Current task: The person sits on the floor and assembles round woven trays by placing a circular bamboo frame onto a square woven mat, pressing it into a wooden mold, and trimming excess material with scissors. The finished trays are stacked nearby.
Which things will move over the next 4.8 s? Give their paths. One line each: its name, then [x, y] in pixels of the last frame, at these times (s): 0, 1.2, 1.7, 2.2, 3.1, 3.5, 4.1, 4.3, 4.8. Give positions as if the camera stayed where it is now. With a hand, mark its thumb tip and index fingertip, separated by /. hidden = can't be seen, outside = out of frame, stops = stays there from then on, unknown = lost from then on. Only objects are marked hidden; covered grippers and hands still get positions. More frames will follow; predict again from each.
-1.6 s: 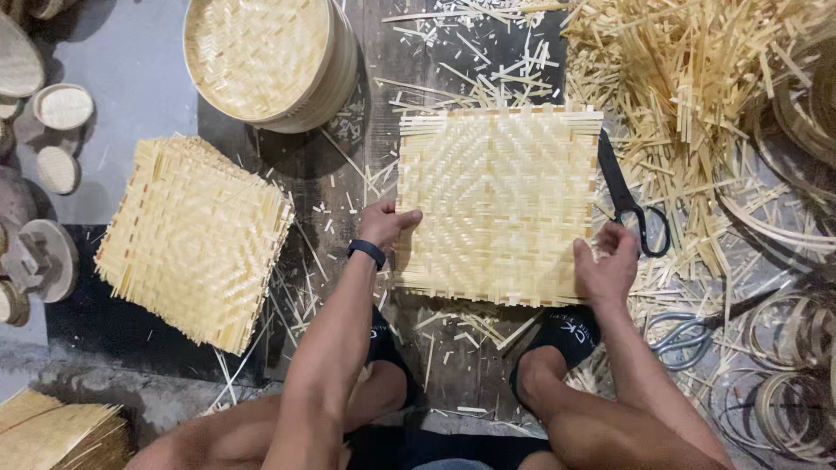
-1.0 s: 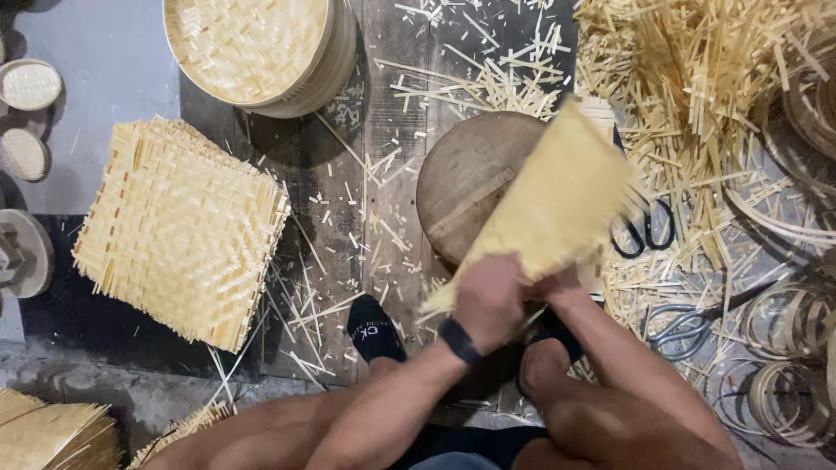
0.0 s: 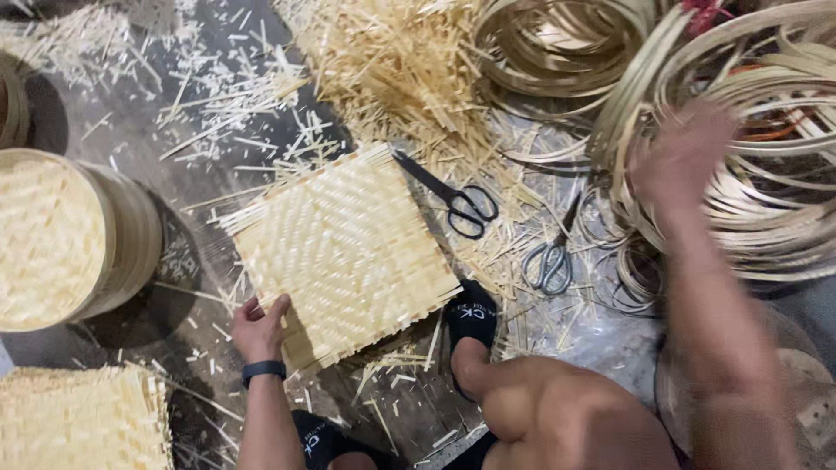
thin bamboo hoop: hidden [801, 128] outside [446, 188] [369, 321] [393, 331] [360, 328] [365, 326] [340, 268]
left hand: [284, 299]/[258, 304] [280, 296]/[234, 303] [253, 308]/[206, 318] [238, 250]/[268, 215] [215, 329]/[239, 353] [265, 304]/[271, 336] [215, 288]/[235, 316] [225, 282]/[223, 326] [218, 312]/[242, 325]
right hand: [635, 152]/[666, 117] [750, 222]/[761, 203] [786, 174]/[792, 164] [634, 101]/[624, 147] [411, 199]/[432, 234] [406, 207]/[432, 231] [408, 209]/[425, 237] [406, 207]/[450, 228] [425, 182]/[441, 220]

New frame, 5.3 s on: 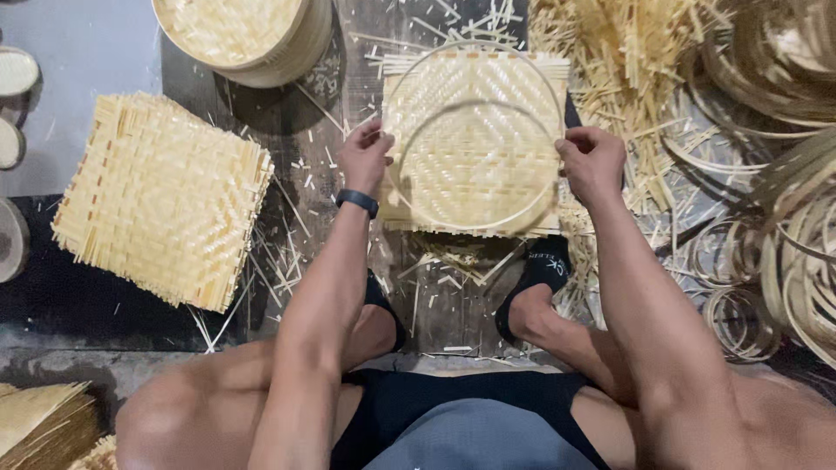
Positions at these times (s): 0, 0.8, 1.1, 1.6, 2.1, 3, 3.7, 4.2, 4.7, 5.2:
woven bamboo mat: [474, 144] [474, 144] [474, 144] [474, 144] [474, 144] [470, 187] [467, 191] [465, 190] [465, 197] [460, 175]
thin bamboo hoop: [474, 137] [473, 148] [472, 150] [472, 152] [469, 164] [469, 197] [465, 197] [464, 194] [467, 197] [460, 175]
left hand: [388, 138]/[380, 125] [398, 163]/[391, 156] [398, 165]/[393, 160] [397, 170]/[392, 166] [399, 161]/[390, 152] [467, 99]/[458, 112] [465, 101]/[450, 118] [463, 95]/[449, 116] [403, 130]/[403, 162] [367, 146]/[370, 162]
right hand: [560, 143]/[565, 136] [550, 148]/[558, 143] [547, 150]/[555, 146] [546, 154]/[553, 150] [525, 169]/[540, 148] [487, 103]/[487, 105] [511, 111]/[511, 136] [514, 99]/[519, 115] [456, 86]/[459, 103] [585, 108]/[594, 110]

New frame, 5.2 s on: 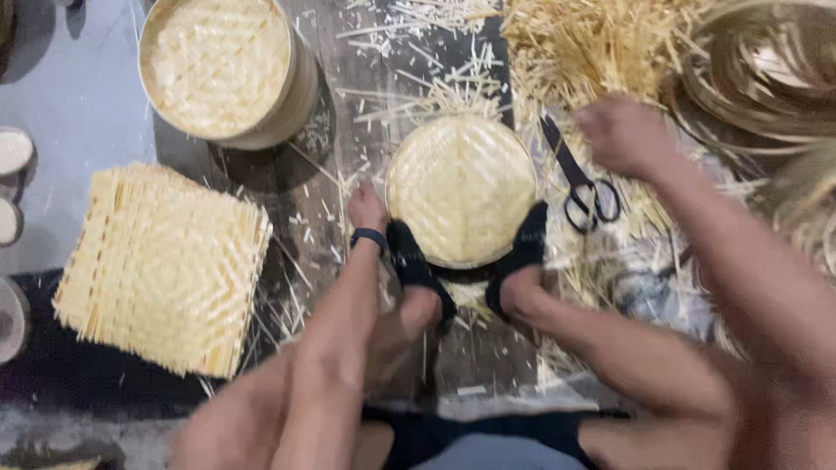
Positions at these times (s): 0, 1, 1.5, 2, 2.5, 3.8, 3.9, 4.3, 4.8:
woven bamboo mat: [461, 192] [454, 168] [470, 217] [473, 217] [478, 223] [466, 207] [467, 209] [466, 209] [471, 222]
thin bamboo hoop: [461, 192] [454, 168] [470, 217] [473, 217] [477, 223] [465, 207] [466, 209] [465, 209] [471, 222]
large black scissors: [579, 180] [579, 180] [579, 180] [579, 180] [578, 167] [582, 206] [558, 200] [545, 174] [534, 175]
left hand: [363, 173]/[369, 186] [343, 176]/[364, 175] [409, 198]/[386, 190] [445, 220]/[411, 196] [454, 228]/[427, 187] [509, 232]/[491, 180] [508, 233]/[492, 180] [507, 235]/[490, 181] [499, 258]/[505, 203]
right hand: [585, 122]/[595, 121] [569, 151]/[544, 160] [530, 185]/[541, 169] [489, 210]/[492, 165] [587, 193]/[603, 176] [580, 226]/[604, 223] [569, 223]/[592, 212] [558, 198]/[582, 181] [548, 209]/[576, 195]

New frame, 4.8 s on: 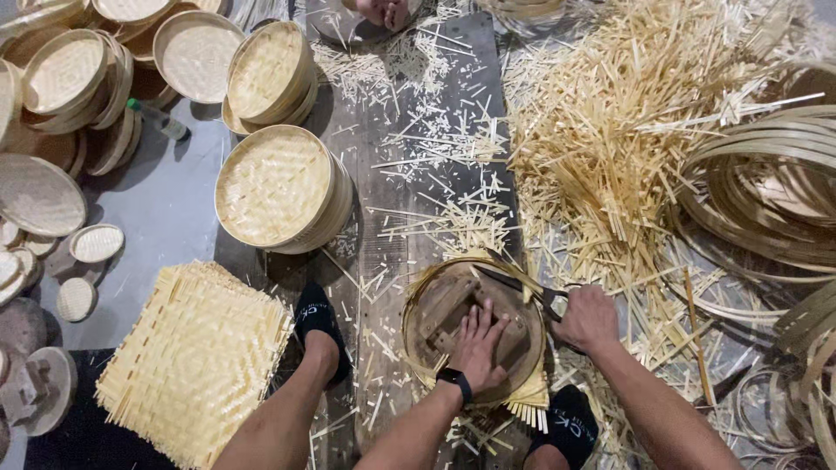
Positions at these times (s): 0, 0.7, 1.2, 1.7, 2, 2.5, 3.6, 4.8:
woven bamboo mat: [474, 332] [468, 329] [462, 322] stops
thin bamboo hoop: [474, 332] [468, 329] [462, 322] stops
large black scissors: [536, 290] [556, 299] [546, 292] [546, 293] [536, 291] [535, 288] [558, 302] [521, 282]
left hand: [501, 372]/[505, 316] [497, 354]/[475, 316] [497, 368]/[480, 317] [480, 387]/[483, 332] [465, 383]/[482, 338] [461, 389]/[477, 349] [461, 386]/[492, 336] [479, 362]/[478, 314]
right hand: [553, 324]/[581, 312] [576, 323]/[598, 311] [568, 313]/[588, 314] [565, 313]/[587, 310] [556, 311]/[572, 307] [562, 305]/[580, 306] [567, 316]/[588, 312] [557, 299]/[565, 295]

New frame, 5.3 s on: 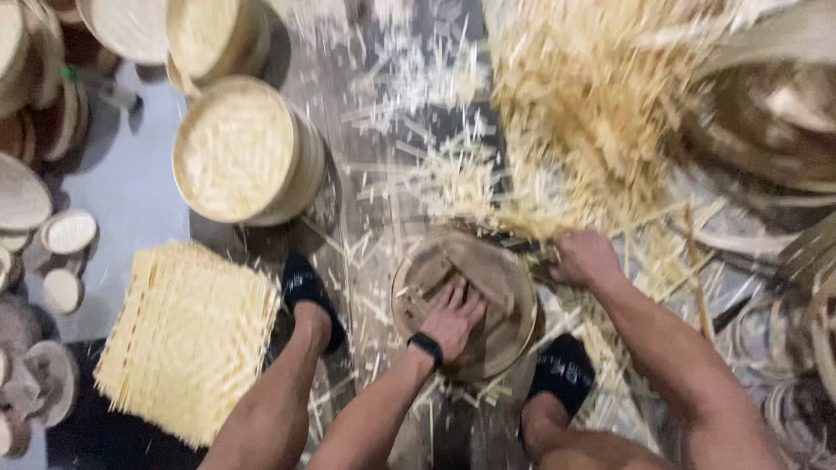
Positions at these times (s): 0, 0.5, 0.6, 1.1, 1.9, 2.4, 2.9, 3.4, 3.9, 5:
woven bamboo mat: [464, 303] [467, 307] [469, 304] [469, 303] [476, 306] [469, 306] [465, 301] [467, 280] [464, 266] [455, 230]
thin bamboo hoop: [464, 303] [467, 307] [469, 304] [469, 303] [476, 306] [469, 306] [465, 301] [467, 280] [464, 266] [459, 235]
round wooden mold: [464, 303] [467, 306] [469, 303] [469, 302] [478, 306] [472, 306] [465, 300] [468, 280] [465, 265] [481, 238]
large black scissors: [529, 245] [531, 245] [540, 244] [526, 236] [604, 220] stops
left hand: [467, 329]/[484, 299] [463, 337]/[489, 308] [458, 339]/[486, 311] [462, 339]/[490, 308] [504, 235]/[493, 231] [496, 230]/[491, 230] [410, 253]/[402, 256] [409, 306]/[412, 305] [426, 310]/[429, 317] [433, 278]/[417, 259]
right hand: [556, 264]/[573, 247] [555, 262]/[571, 258] [564, 257]/[580, 258] [552, 253]/[563, 241] [528, 274]/[532, 277] [526, 276]/[531, 281] [530, 292]/[532, 293] [531, 277]/[534, 274] [532, 265]/[533, 261] [481, 245]/[472, 236]

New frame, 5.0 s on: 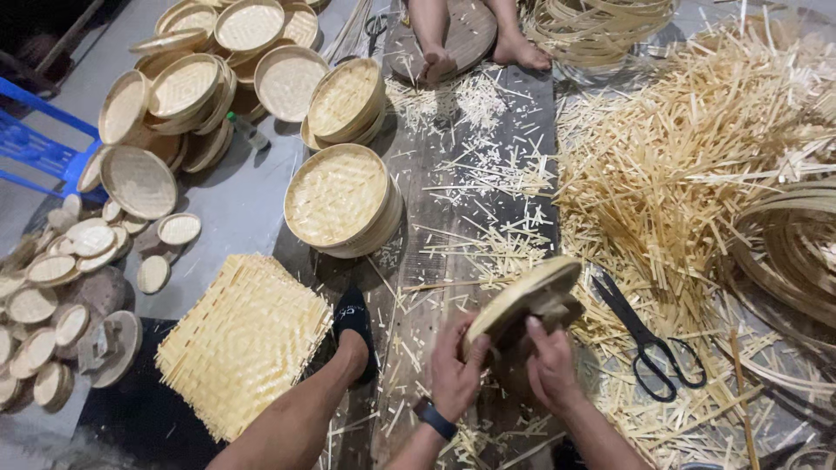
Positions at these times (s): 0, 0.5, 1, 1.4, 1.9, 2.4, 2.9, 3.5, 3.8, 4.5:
woven bamboo mat: [519, 295] [463, 289] [498, 330] [499, 319] [524, 316] [532, 291] [330, 187] [335, 198] stops
thin bamboo hoop: [521, 300] [463, 289] [498, 330] [499, 319] [524, 316] [532, 291] [330, 187] [335, 198] stops
round wooden mold: [536, 313] [587, 383] [549, 364] [521, 350] [489, 334] stops
left hand: [486, 338]/[472, 321] [390, 282]/[399, 287] [460, 302]/[437, 286] [545, 398]/[545, 371] [527, 411]/[543, 381] [494, 352]/[501, 349] [353, 243]/[358, 225] [351, 251]/[355, 232] [327, 344]/[312, 303] [261, 389]/[257, 376]
right hand: [532, 324]/[523, 317] [637, 377]/[596, 361] [566, 412]/[568, 416] [561, 412]/[568, 417] [564, 415]/[574, 423] [563, 412]/[572, 421] [567, 414]/[575, 425] [562, 413]/[574, 430] [570, 416]/[576, 423] [566, 419]/[573, 422]

